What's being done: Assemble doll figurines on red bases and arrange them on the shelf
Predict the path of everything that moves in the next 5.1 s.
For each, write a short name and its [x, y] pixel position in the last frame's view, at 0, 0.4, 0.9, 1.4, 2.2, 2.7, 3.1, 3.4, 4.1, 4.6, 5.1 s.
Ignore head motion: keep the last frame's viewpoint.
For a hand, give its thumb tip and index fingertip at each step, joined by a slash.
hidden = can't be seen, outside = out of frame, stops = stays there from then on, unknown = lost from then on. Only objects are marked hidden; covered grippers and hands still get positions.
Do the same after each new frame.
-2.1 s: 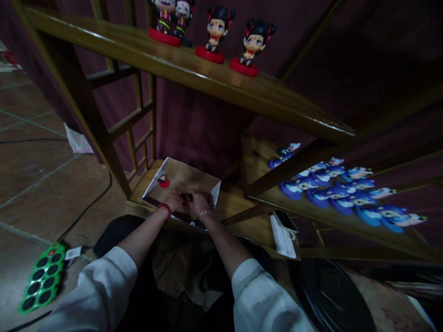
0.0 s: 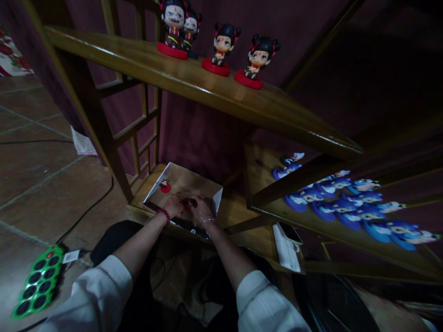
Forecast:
seated doll figurine on red base: [189, 203] [190, 201] [189, 199] [190, 200] [190, 206] [193, 209] [194, 209] [201, 207] [210, 214] [214, 222] [232, 235]
left hand: [182, 207]/[185, 208] [187, 198]/[189, 198] [186, 197]/[189, 195] [187, 198]/[191, 196] [187, 208]/[191, 203] [191, 209]/[194, 208] [193, 208]/[197, 208] [199, 206]/[201, 207] [210, 223]/[207, 214] [212, 233]/[205, 219] [225, 250]/[217, 235]
right hand: [191, 204]/[189, 201] [190, 201]/[189, 198] [190, 202]/[189, 195] [191, 200]/[190, 196] [191, 207]/[186, 202] [193, 210]/[189, 204] [191, 219]/[192, 200] [195, 218]/[197, 195] [202, 232]/[210, 199] [205, 254]/[215, 208] [222, 283]/[224, 217]

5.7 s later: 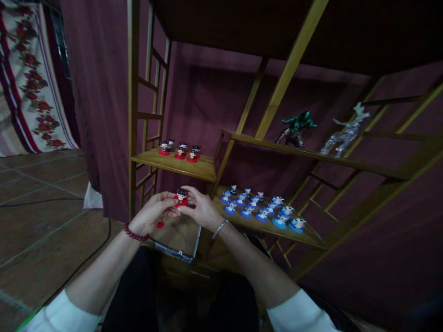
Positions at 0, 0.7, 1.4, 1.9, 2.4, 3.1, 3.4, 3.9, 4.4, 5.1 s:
seated doll figurine on red base: [181, 197] [183, 188] [187, 167] [195, 163] stops
left hand: [179, 202]/[179, 199] [180, 197]/[180, 187] [183, 176]/[182, 168] [186, 169]/[192, 164] [186, 169]/[196, 166] [185, 171]/[195, 166] [185, 171]/[194, 167] [186, 171]/[195, 166] [187, 170]/[194, 167] [193, 168]/[192, 163]
right hand: [177, 211]/[179, 190] [179, 200]/[182, 182] [183, 177]/[184, 159] [192, 170]/[196, 150] [192, 170]/[196, 153] [195, 164]/[195, 159] [195, 165]/[196, 161] [194, 166]/[197, 162] [195, 166]/[198, 163] [198, 164]/[197, 154]

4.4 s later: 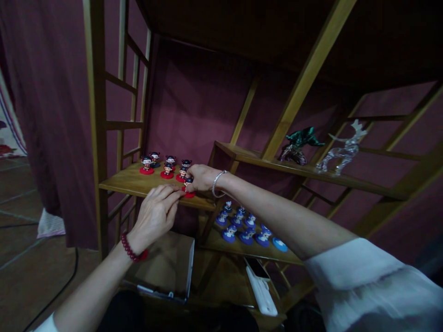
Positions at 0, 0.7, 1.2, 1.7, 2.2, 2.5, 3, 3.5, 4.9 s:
seated doll figurine on red base: [189, 187] [190, 188] [189, 188] [193, 185] [202, 179] [207, 178] [209, 175] [208, 175] [196, 177]
left hand: [177, 201]/[187, 194] [185, 195]/[183, 187] [191, 194]/[190, 173] [194, 192]/[191, 179] [206, 183]/[199, 173] [208, 183]/[202, 175] [210, 180]/[205, 172] [205, 179]/[201, 169] [199, 184]/[197, 170]
right hand: [187, 191]/[190, 185] [192, 189]/[190, 174] [201, 207]/[194, 184] [198, 210]/[192, 199] [205, 214]/[196, 197] [204, 217]/[196, 202] [203, 218]/[197, 204] [202, 219]/[195, 201] [198, 217]/[196, 206]

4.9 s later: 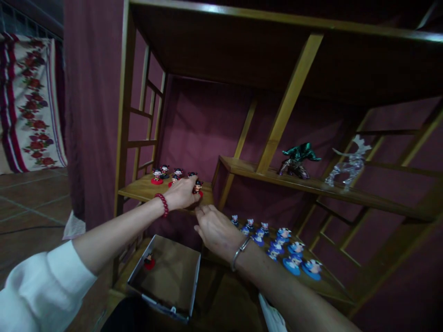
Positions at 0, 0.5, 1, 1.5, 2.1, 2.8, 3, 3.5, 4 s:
seated doll figurine on red base: [198, 189] [158, 185] [148, 182] [148, 180] [146, 179] [152, 178] stops
left hand: [200, 195]/[200, 183] [160, 190]/[159, 178] [148, 187]/[149, 172] [147, 186]/[148, 171] [146, 183]/[146, 169] [151, 181]/[152, 166] stops
right hand: [197, 225]/[197, 215] [193, 222]/[194, 217] [183, 201]/[186, 205] [165, 175]/[163, 172] [159, 176]/[154, 170] [161, 177]/[156, 173] [161, 178]/[156, 173] [163, 178]/[158, 171] [164, 178]/[159, 168]

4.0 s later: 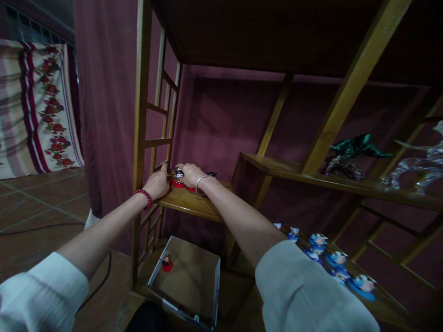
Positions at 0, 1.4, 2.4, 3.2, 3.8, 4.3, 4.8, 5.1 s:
seated doll figurine on red base: [169, 178] [169, 177] [186, 189] [185, 189] [180, 187] stops
left hand: [169, 181]/[168, 165] [171, 182]/[166, 167] [183, 188]/[180, 176] unknown
right hand: [182, 179]/[175, 169] [206, 186]/[198, 181] [204, 188]/[197, 182] [186, 190]/[186, 181] [183, 186]/[183, 180] [189, 184]/[186, 175] [210, 183]/[205, 177] [210, 184]/[212, 172]

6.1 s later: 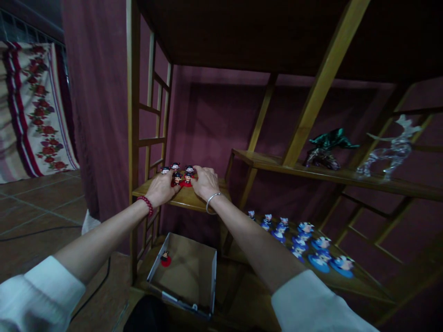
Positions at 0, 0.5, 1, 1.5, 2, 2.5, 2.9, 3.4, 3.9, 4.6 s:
left hand: [180, 185]/[176, 171] [179, 185]/[176, 171] [181, 184]/[179, 170] [182, 183]/[179, 171] [182, 183]/[179, 170] [179, 181]/[178, 170] [187, 189]/[190, 186] [191, 190]/[193, 190] [192, 190]/[194, 189] [188, 190]/[191, 190]
right hand: [193, 178]/[194, 169] [189, 178]/[188, 175] [192, 180]/[191, 176] [191, 180]/[189, 176] [191, 181]/[188, 176] [201, 175]/[199, 165] [206, 183]/[207, 174] [205, 185]/[207, 179] [208, 185]/[209, 184] [204, 187]/[207, 184]

